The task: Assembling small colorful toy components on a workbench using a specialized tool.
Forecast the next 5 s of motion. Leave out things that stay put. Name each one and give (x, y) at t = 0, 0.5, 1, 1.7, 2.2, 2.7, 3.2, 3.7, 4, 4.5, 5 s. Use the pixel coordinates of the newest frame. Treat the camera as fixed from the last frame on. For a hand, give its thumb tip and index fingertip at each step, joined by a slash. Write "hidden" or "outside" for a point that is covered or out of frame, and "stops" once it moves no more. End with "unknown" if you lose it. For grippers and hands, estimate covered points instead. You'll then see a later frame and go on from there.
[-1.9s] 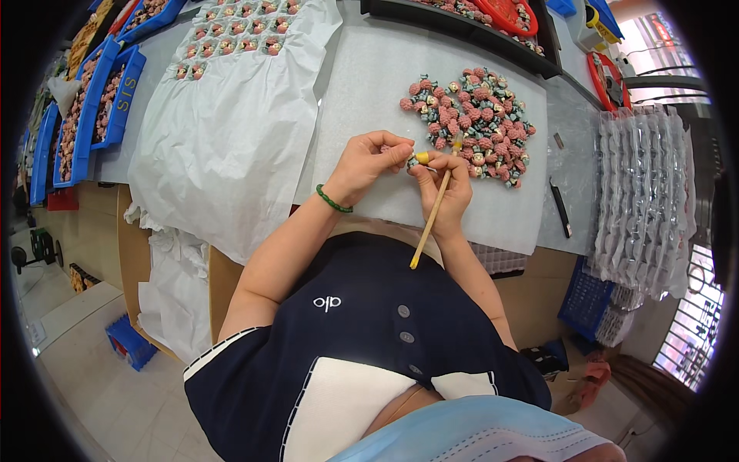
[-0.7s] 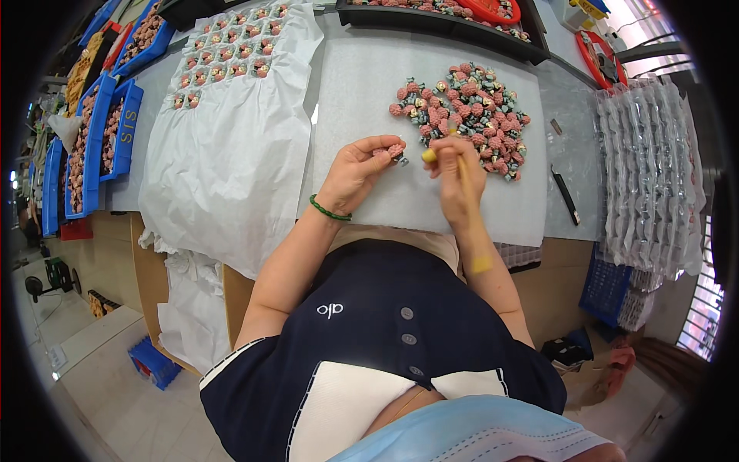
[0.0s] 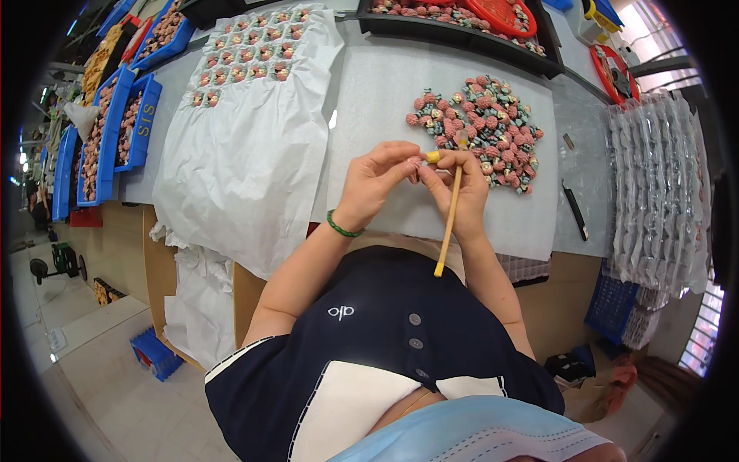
wooden stick tool with yellow end: (451, 210) (423, 236) (422, 225) (446, 242) (451, 282) (457, 222) (454, 214) (454, 181) (448, 182) (499, 162) (426, 150)
pink-headed toy figurine: (417, 165) (300, 114) (265, 105) (233, 99) stops
pink-headed toy figurine: (333, 139) (285, 124) (255, 109) (229, 97) stops
pink-headed toy figurine: (416, 119) (416, 119) (416, 119) (421, 120) (444, 207) (422, 163) (431, 166) (408, 159) (395, 155) (412, 162) (394, 152)
left hand: (410, 166)/(419, 148) (292, 125)/(288, 104) (243, 94)/(227, 90) (419, 130)/(414, 110) (426, 247)/(441, 223) (413, 155)/(424, 151) (421, 156)/(432, 149) (397, 152)/(408, 139) (378, 150)/(389, 138) (401, 155)/(415, 147) (381, 142)/(396, 134)
right hand: (425, 171)/(439, 164) (393, 194)/(399, 193) (393, 189)/(401, 188) (420, 200)/(429, 197) (439, 230)/(453, 228) (437, 179)/(454, 173) (433, 178)/(456, 179) (442, 140)/(452, 138) (428, 132)/(419, 116) (448, 146)/(438, 154) (420, 132)/(435, 126)

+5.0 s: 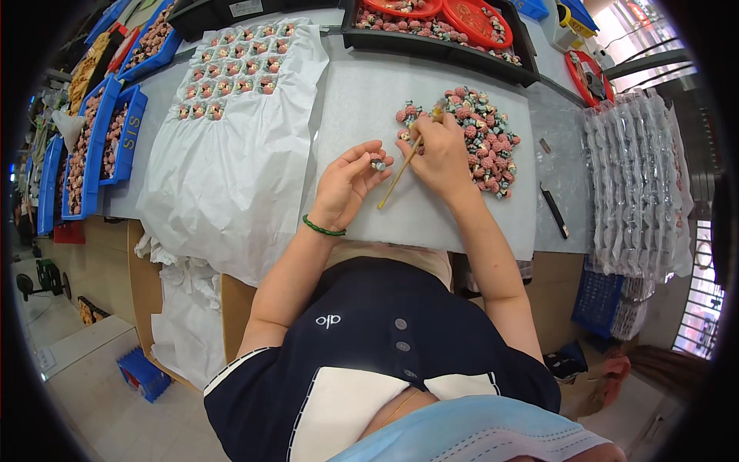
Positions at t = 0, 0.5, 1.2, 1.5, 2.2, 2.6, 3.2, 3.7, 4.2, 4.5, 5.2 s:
wooden stick tool with yellow end: (411, 157) (418, 195) (436, 207) (487, 209) (455, 211) (442, 225) (442, 222) (453, 216) (479, 226) (480, 222) (469, 231)
pink-headed toy figurine: (378, 162) hidden hidden hidden hidden (384, 178) hidden hidden (235, 102) stops
pink-headed toy figurine: (405, 135) (398, 159) (408, 171) (406, 172) (408, 169) (398, 180) hidden hidden (240, 104) stops
pink-headed toy figurine: hidden (405, 112) (405, 112) (405, 112) (405, 112) (405, 112) (405, 112) (405, 112) (406, 109) (415, 152) (422, 178)
left hand: (368, 152)/(382, 143) (389, 156)/(396, 151) (403, 167)/(408, 155) (404, 170)/(413, 155) (405, 168)/(412, 149) (377, 191)/(382, 158) (244, 106)/(224, 90) (271, 88)/(248, 75) (428, 117)/(435, 96) (441, 144)/(447, 145) (437, 171)/(442, 164)
right hand: (405, 140)/(418, 134) (403, 167)/(423, 166) (418, 184)/(444, 185) (463, 164)/(454, 149) (412, 180)/(429, 173) (408, 179)/(415, 183) (410, 183)/(417, 183) (425, 178)/(435, 177) (469, 180)/(456, 182) (466, 181)/(471, 172) (448, 190)/(456, 185)

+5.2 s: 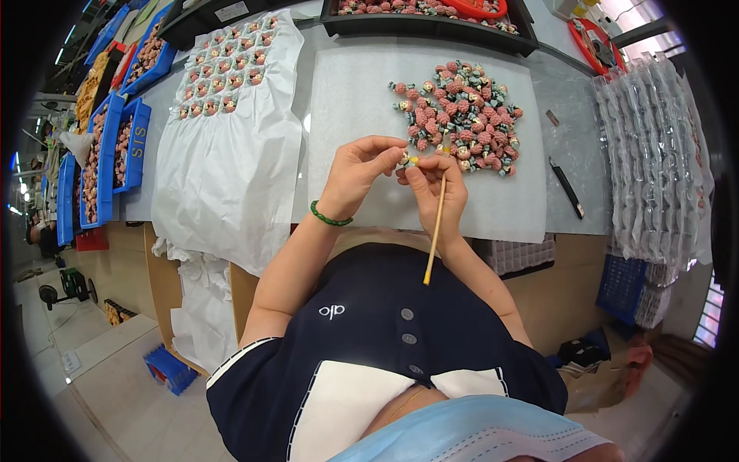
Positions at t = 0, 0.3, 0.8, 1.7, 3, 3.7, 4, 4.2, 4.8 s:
wooden stick tool with yellow end: (439, 215) (424, 209) (468, 202) (399, 161) (402, 211) (390, 213) (359, 228) (355, 224) (369, 211)
pink-headed toy figurine: (404, 161) (405, 163) (395, 155) hidden hidden hidden (291, 139) (238, 103) (241, 95)
pink-headed toy figurine: (403, 106) (403, 106) (403, 106) (388, 136) (396, 163) (394, 162) (306, 129) (242, 102) (245, 95)
left hand: (396, 151)/(405, 143) (388, 147)/(401, 141) (375, 145)/(388, 135) (354, 153)/(357, 129) (367, 166)/(382, 151) (358, 185)/(360, 155) (265, 149)/(258, 124) (219, 114)/(209, 100) (255, 106)/(229, 91)
right hand: (411, 171)/(420, 164) (404, 171)/(416, 164) (444, 155)/(433, 142) (362, 126)/(381, 131) (384, 181)/(409, 181) (366, 175)/(391, 175) (337, 191)/(352, 193) (335, 191)/(349, 192) (350, 179)/(365, 180)

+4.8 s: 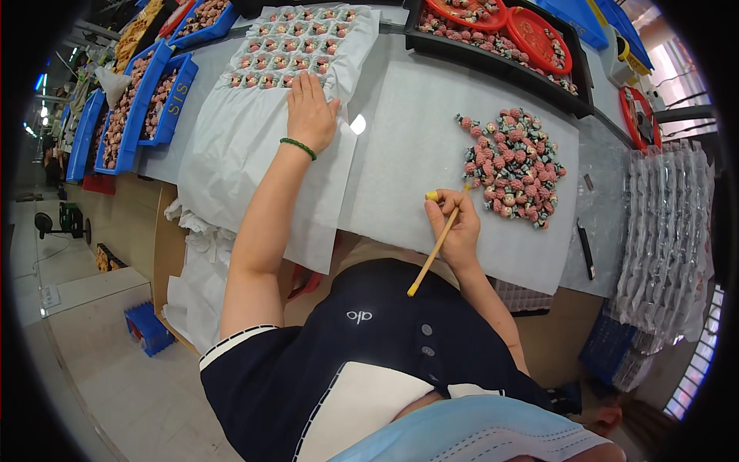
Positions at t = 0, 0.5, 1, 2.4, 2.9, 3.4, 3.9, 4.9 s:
wooden stick tool with yellow end: (441, 240) (506, 251) (536, 246) (476, 167) (487, 197) (474, 241) (477, 238) (529, 186)
pink-headed toy figurine: (464, 121) (464, 121) (457, 115) (425, 183) (416, 180) (423, 180) (431, 180) hidden
pink-headed toy figurine: (476, 131) (476, 131) (476, 131) (470, 125) (453, 139) (444, 181) (446, 185) (448, 190)
left hand: (335, 101)/(311, 76) (421, 87)/(413, 57) (523, 138)/(528, 129) (441, 169)/(450, 164) (428, 163)/(439, 162) (450, 173)/(459, 175) (446, 182)/(460, 172) (449, 189)/(458, 185)
right hand: (430, 205)/(444, 211) (505, 211)/(518, 220) (534, 218)/(547, 228) (481, 140)/(493, 142) (465, 153)/(487, 162) (461, 195)/(476, 206) (463, 203)/(485, 212) (484, 180)/(477, 189)

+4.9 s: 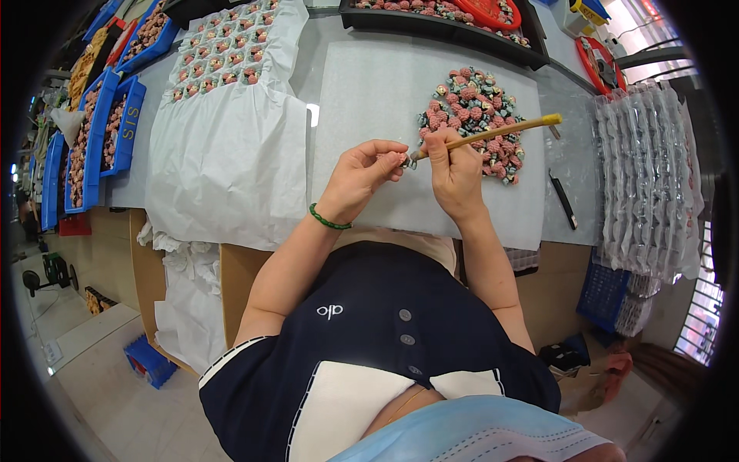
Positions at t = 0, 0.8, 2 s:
wooden stick tool with yellow end: (485, 135) (456, 213) (484, 155)
right hand: (431, 136)/(426, 149) (400, 185)/(409, 180) (433, 137)/(428, 143)

